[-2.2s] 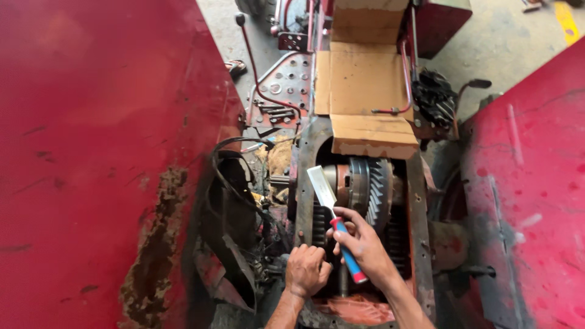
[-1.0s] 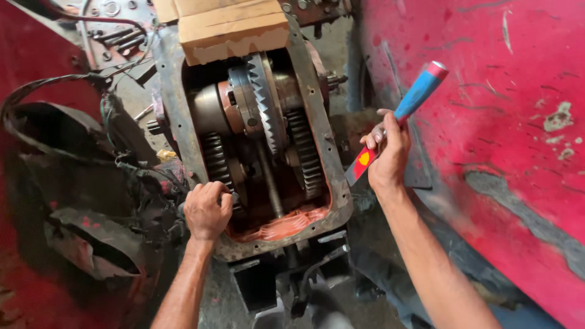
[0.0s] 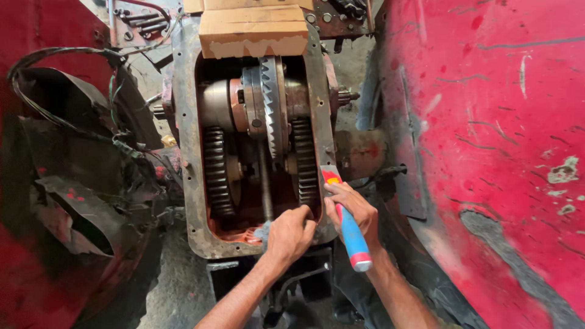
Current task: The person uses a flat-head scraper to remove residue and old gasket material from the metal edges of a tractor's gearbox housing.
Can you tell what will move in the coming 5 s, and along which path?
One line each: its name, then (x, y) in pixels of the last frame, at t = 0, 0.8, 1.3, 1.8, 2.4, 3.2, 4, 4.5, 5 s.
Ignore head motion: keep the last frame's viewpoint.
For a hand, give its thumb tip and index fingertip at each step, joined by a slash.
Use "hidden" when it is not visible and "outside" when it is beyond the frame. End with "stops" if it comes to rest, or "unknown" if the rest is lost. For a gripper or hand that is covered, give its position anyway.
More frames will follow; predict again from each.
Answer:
blue and red handled scraper chisel: (345, 216) (331, 231) (338, 216) (346, 238) (346, 224) (348, 231) (350, 212) (373, 142) (361, 122)
right hand: (326, 204)/(330, 201) (317, 208)/(319, 207) (323, 207)/(325, 208) (331, 212)/(334, 214) (331, 212)/(333, 213) (330, 204)/(332, 206) (334, 199)/(334, 201) (356, 126)/(360, 135) (348, 106)/(354, 116)

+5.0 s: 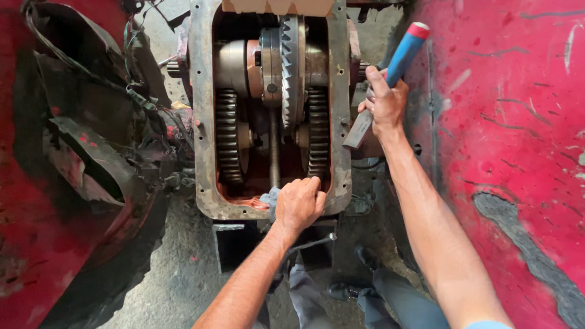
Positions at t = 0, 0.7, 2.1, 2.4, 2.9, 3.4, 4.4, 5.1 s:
blue and red handled scraper chisel: (384, 88) (382, 146) (401, 184) (400, 186) (408, 193) (411, 191) (394, 190) (393, 175)
grey cloth rag: (271, 200) (272, 201) (267, 226) (266, 233) (303, 253) (319, 253) (272, 275) hidden
left hand: (322, 191)/(314, 190) (322, 193)/(315, 192) (314, 248)/(304, 249) (313, 242)/(308, 238) (316, 235)/(308, 229) (307, 229)/(309, 233) (264, 259)/(270, 253) (270, 246)/(270, 240)
right hand: (372, 69)/(376, 81) (369, 132)/(373, 146) (396, 175)/(394, 184) (396, 176)/(396, 187) (403, 174)/(403, 183) (400, 177)/(399, 188) (389, 169)/(389, 179) (385, 164)/(387, 179)

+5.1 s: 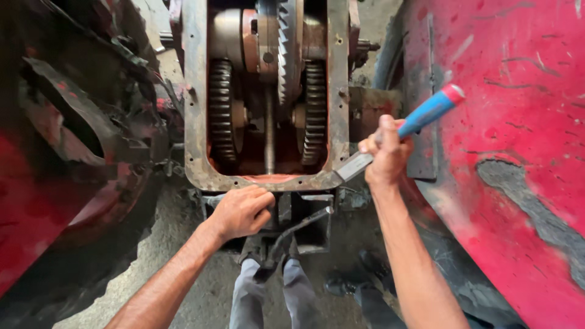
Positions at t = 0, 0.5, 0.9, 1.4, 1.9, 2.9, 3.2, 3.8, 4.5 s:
blue and red handled scraper chisel: (396, 134) (374, 146) (370, 147) (372, 165) (377, 167) (366, 184) (369, 189) (303, 185) (303, 199)
grey cloth rag: hidden hidden hidden hidden hidden (249, 215) (244, 216) (187, 230) (162, 252)
left hand: (266, 213)/(266, 207) (265, 210)/(266, 204) (262, 208)/(264, 202) (258, 205)/(259, 200) (253, 202)/(256, 196) (245, 201)/(250, 197) (241, 201)/(247, 197) (178, 206)/(192, 202) (157, 231)/(159, 222)
right hand: (387, 122)/(389, 139) (370, 129)/(373, 141) (363, 133)/(365, 146) (377, 143)/(376, 154) (365, 147)/(364, 161) (359, 163)/(358, 173) (369, 170)/(366, 181) (305, 164)/(305, 175) (302, 177)/(303, 191)

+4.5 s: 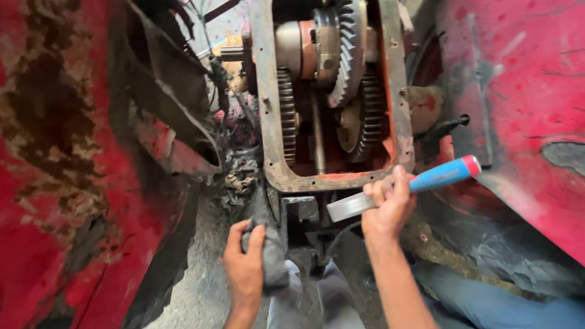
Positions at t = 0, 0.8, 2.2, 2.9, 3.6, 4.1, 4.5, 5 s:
blue and red handled scraper chisel: (402, 188) (386, 189) (435, 132) (430, 126) (425, 129) (427, 134) (427, 124) (424, 115)
grey cloth rag: (266, 249) (308, 241) outside outside (339, 11) (341, 9) (346, 3) outside
left hand: (261, 229)/(255, 222) (288, 218)/(295, 198) (387, 20)/(392, 9) (388, 21)/(392, 10) (376, 26)/(374, 16) (376, 26)/(373, 10) (378, 23)/(376, 7) (378, 23)/(376, 5)
right hand: (400, 168)/(400, 181) (389, 188)/(385, 181) (418, 114)/(424, 119) (417, 110)/(419, 115) (412, 120)/(414, 122) (410, 117)/(415, 122) (411, 101)/(413, 101) (411, 104)/(413, 107)

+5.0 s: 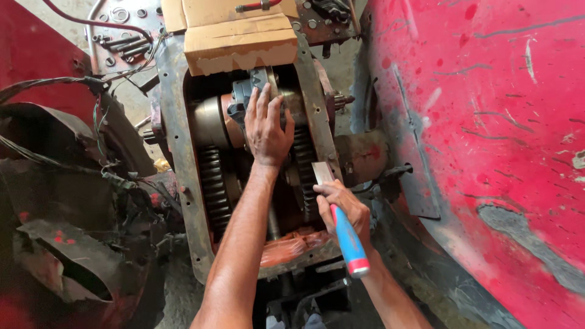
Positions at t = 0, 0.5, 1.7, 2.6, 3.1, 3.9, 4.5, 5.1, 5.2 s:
blue and red handled scraper chisel: (336, 215) (333, 223) (325, 213) (320, 197) (322, 151) (358, 227) (360, 228) (360, 218) (363, 228)
right hand: (322, 203)/(324, 206) (319, 198)/(321, 202) (313, 181)/(314, 186) (311, 166)/(312, 172) (315, 127)/(317, 124) (339, 209)/(342, 214) (344, 208)/(346, 214) (343, 206)/(347, 213) (341, 203)/(347, 211)

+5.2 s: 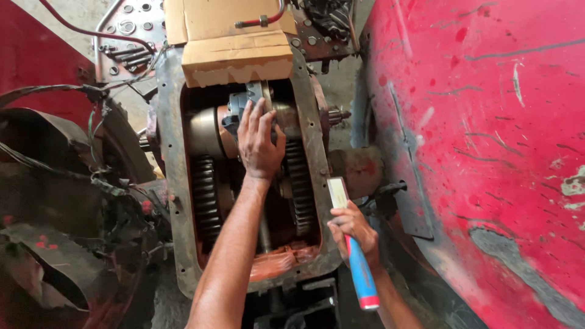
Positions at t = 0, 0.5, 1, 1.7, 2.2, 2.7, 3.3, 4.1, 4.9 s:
blue and red handled scraper chisel: (350, 239) (358, 231) (368, 262) (362, 285) (357, 257) (352, 264) (353, 265) (367, 305) (361, 264)
grey cloth rag: (241, 107) (242, 110) (306, 241) (305, 230) stops
left hand: (275, 124)/(271, 110) (275, 125)/(273, 111) (308, 237)/(309, 227) (309, 226)/(305, 226) (306, 228)/(303, 226) (305, 225)/(303, 223) (305, 225)/(302, 222) (307, 227)/(306, 225) (309, 225)/(307, 224)
right hand: (329, 213)/(335, 222) (338, 221)/(347, 230) (343, 240)/(350, 248) (337, 258)/(347, 268) (340, 253)/(344, 261) (333, 249)/(335, 248) (335, 259)/(343, 269) (349, 284)/(354, 296) (341, 236)/(347, 250)

